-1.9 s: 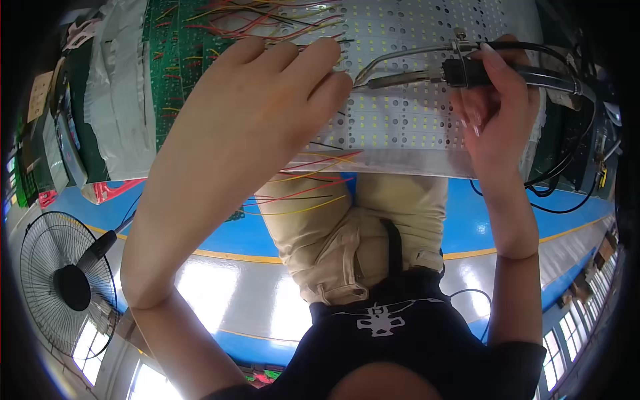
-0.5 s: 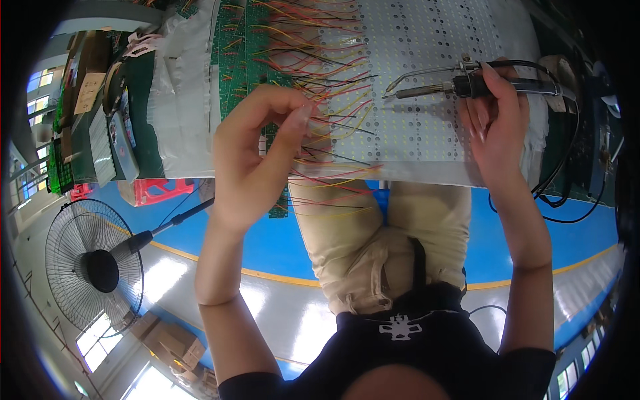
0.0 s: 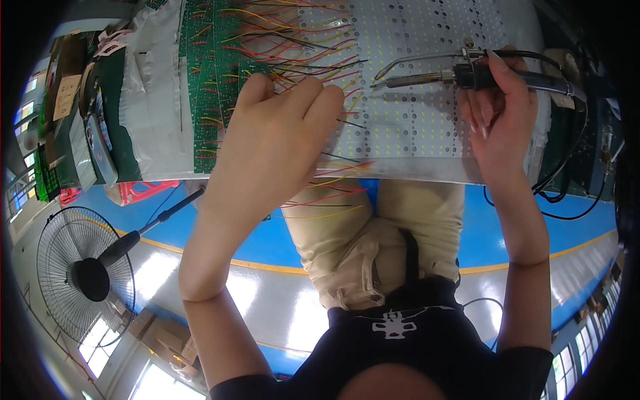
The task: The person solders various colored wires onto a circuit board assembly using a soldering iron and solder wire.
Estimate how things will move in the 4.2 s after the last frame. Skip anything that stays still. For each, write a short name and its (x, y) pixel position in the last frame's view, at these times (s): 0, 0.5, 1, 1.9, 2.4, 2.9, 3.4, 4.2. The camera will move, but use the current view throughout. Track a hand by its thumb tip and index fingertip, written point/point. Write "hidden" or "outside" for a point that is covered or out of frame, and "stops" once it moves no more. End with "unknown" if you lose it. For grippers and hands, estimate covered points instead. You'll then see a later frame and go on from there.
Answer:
soldering iron with solder feeder: (472, 76) (470, 81) (466, 85) stops
red wire: (350, 92) (351, 96) (352, 107) (353, 106) stops
right hand: (495, 57)/(489, 68) (494, 61)/(487, 71) (487, 67)/(482, 72) (492, 64)/(481, 76) stops

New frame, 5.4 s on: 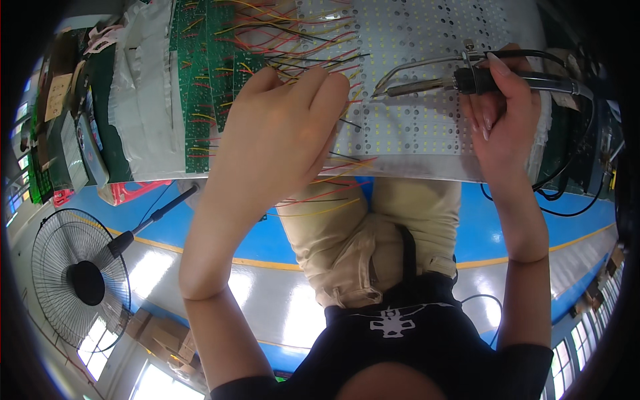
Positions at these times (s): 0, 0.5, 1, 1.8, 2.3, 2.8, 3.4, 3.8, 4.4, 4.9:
yellow wire: (338, 175) (338, 175) (338, 175) (338, 175) (324, 191) (346, 186) (343, 115) (343, 112) stops
left hand: (323, 108)/(327, 102) (208, 145)/(202, 135) (243, 166)/(240, 147) (258, 164)/(263, 153) (288, 186)/(290, 169) (323, 200)/(322, 188) (311, 132)/(312, 127) (307, 123)/(312, 115) (313, 121)/(314, 114) (318, 119)/(315, 115)

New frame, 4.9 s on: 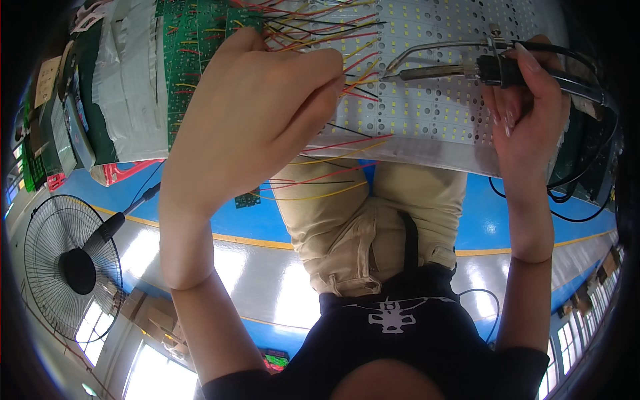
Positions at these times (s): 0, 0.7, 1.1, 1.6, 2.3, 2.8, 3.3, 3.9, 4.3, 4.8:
black wire: (348, 129) (348, 129) (348, 129) (348, 129) (348, 129) (348, 129) (348, 129) (367, 91) stops
left hand: (325, 90)/(321, 86) (328, 90)/(321, 85) (326, 91)/(320, 83) (326, 90)/(320, 83) (326, 93)/(318, 88) (323, 96)/(343, 78) (328, 101)/(337, 89) (341, 95)/(321, 84) stops
right hand: (531, 59)/(512, 55) (528, 57)/(512, 57) (518, 51)/(509, 60) unknown

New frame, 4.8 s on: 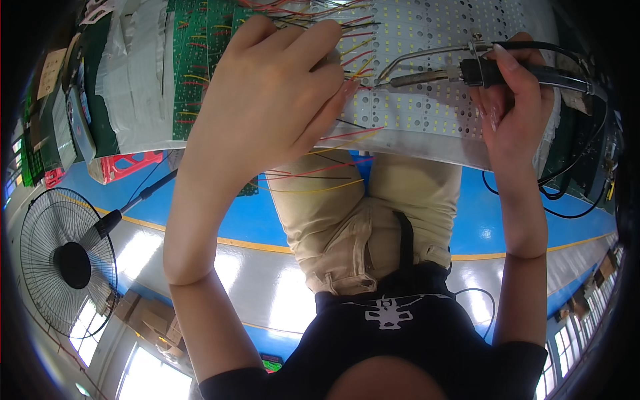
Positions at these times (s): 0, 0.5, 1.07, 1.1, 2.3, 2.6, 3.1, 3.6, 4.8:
red wire: (350, 134) (350, 134) (350, 134) (350, 134) (350, 134) (350, 134) (350, 134) (355, 110) (357, 97)
left hand: (342, 90)/(323, 83) (348, 93)/(331, 85) (351, 93)/(331, 86) (351, 93)/(331, 86) (356, 91)/(330, 88) (357, 90)/(330, 87) (346, 93)/(330, 82) (310, 116)/(334, 104) (320, 103)/(338, 97)
right hand: (502, 52)/(494, 61) (499, 50)/(496, 62) (502, 52)/(496, 65) (503, 52)/(497, 65) (511, 59)/(496, 59) (513, 61)/(494, 56) (518, 59)/(499, 50) (515, 52)/(503, 56) (516, 51)/(499, 53)

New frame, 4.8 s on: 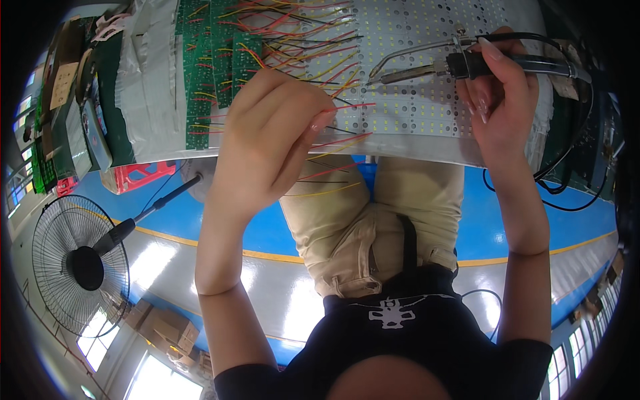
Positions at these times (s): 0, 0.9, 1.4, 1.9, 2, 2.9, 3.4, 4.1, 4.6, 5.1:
red wire: (348, 106) (350, 124) (346, 104) stops
left hand: (313, 114)/(329, 107) (307, 126)/(322, 116) (319, 118)/(319, 110) (313, 118)/(313, 108) (312, 120)/(314, 108) (321, 115)/(313, 110) (317, 117)/(315, 107) unknown

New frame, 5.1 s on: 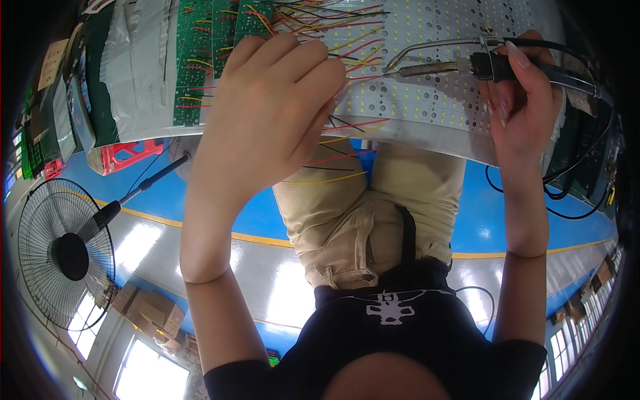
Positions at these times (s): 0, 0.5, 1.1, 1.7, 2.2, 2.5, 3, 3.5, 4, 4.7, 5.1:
red wire: (360, 78) (360, 78) (364, 78) (355, 81) (333, 88) stops
yellow and red wire pair: hidden hidden hidden hidden (315, 138) (315, 138) (324, 139) (335, 143) (334, 144) (342, 154) (343, 163)
left hand: (324, 96)/(330, 82) (322, 97)/(329, 81) (325, 97)/(328, 82) (323, 90)/(319, 78) (233, 140)/(226, 123) (246, 152)/(242, 133) (269, 147)/(261, 134) (283, 149)/(281, 140) (276, 149)/(274, 145) (301, 162)/(295, 154) (295, 169)/(313, 148)

